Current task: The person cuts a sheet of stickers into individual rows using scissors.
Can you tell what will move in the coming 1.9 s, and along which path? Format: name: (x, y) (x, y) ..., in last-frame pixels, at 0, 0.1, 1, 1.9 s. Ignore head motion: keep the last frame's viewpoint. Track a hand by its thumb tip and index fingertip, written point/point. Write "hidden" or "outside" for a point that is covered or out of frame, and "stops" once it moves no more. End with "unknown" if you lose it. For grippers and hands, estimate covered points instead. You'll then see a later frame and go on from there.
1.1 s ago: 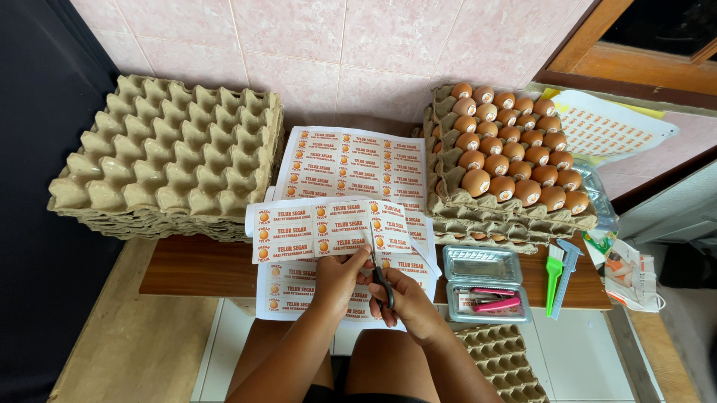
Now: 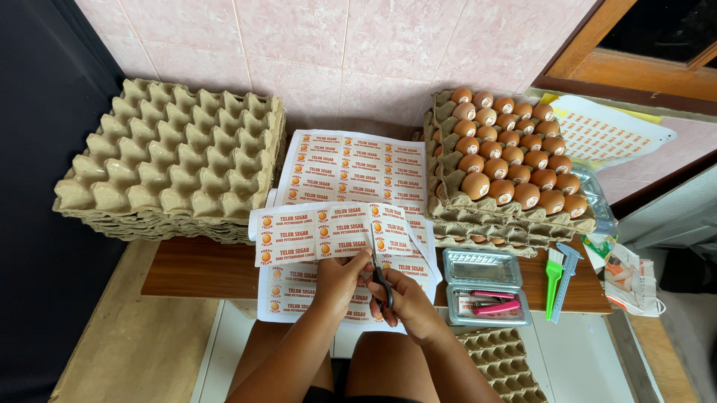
left hand: (370, 250)/(369, 252) (370, 250)/(370, 256) (370, 252)/(365, 267) (369, 253)/(367, 261)

